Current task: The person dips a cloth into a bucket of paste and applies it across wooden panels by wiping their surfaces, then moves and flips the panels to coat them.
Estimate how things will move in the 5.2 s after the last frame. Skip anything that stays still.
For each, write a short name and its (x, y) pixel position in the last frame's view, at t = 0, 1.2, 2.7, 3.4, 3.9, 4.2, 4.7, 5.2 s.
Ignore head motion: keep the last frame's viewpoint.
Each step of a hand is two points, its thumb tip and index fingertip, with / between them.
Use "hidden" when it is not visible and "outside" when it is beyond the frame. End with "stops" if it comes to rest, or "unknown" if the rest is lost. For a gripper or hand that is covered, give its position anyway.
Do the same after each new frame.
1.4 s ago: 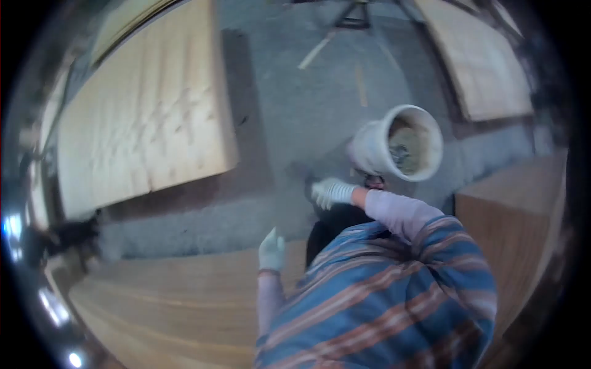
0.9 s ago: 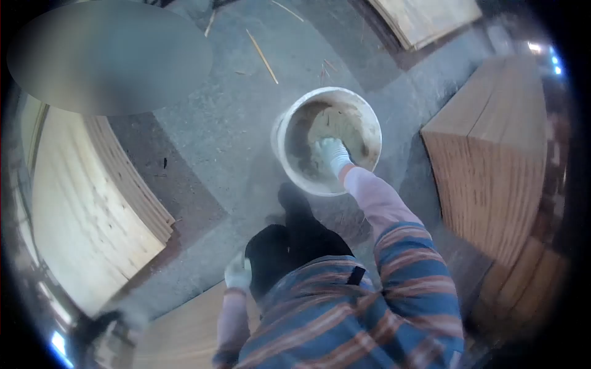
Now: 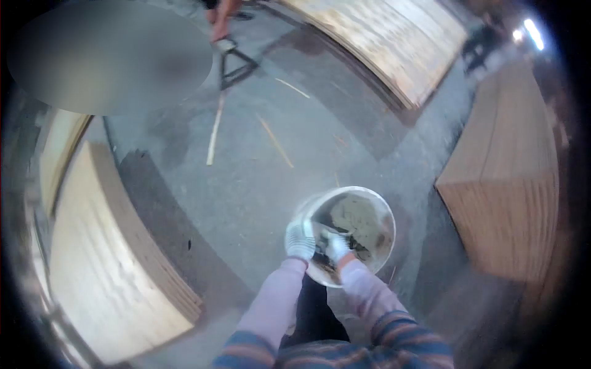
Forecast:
paste-covered putty scraper: (321, 239) (104, 227) (166, 337) (121, 314) (92, 297) (96, 302) (136, 356) (131, 350)
left hand: (307, 221)/(301, 213) (130, 305)/(125, 308) (130, 320)/(123, 314) (126, 328)/(121, 327) (105, 329)/(102, 329) (106, 329)/(103, 330) (111, 336)/(105, 334) (112, 340)/(107, 339)
right hand: (323, 231)/(320, 227) (103, 219)/(103, 217) (164, 336)/(165, 330) (123, 317)/(122, 313) (89, 294)/(91, 290) (97, 302)/(96, 299) (136, 356)/(135, 353) (133, 352)/(129, 349)

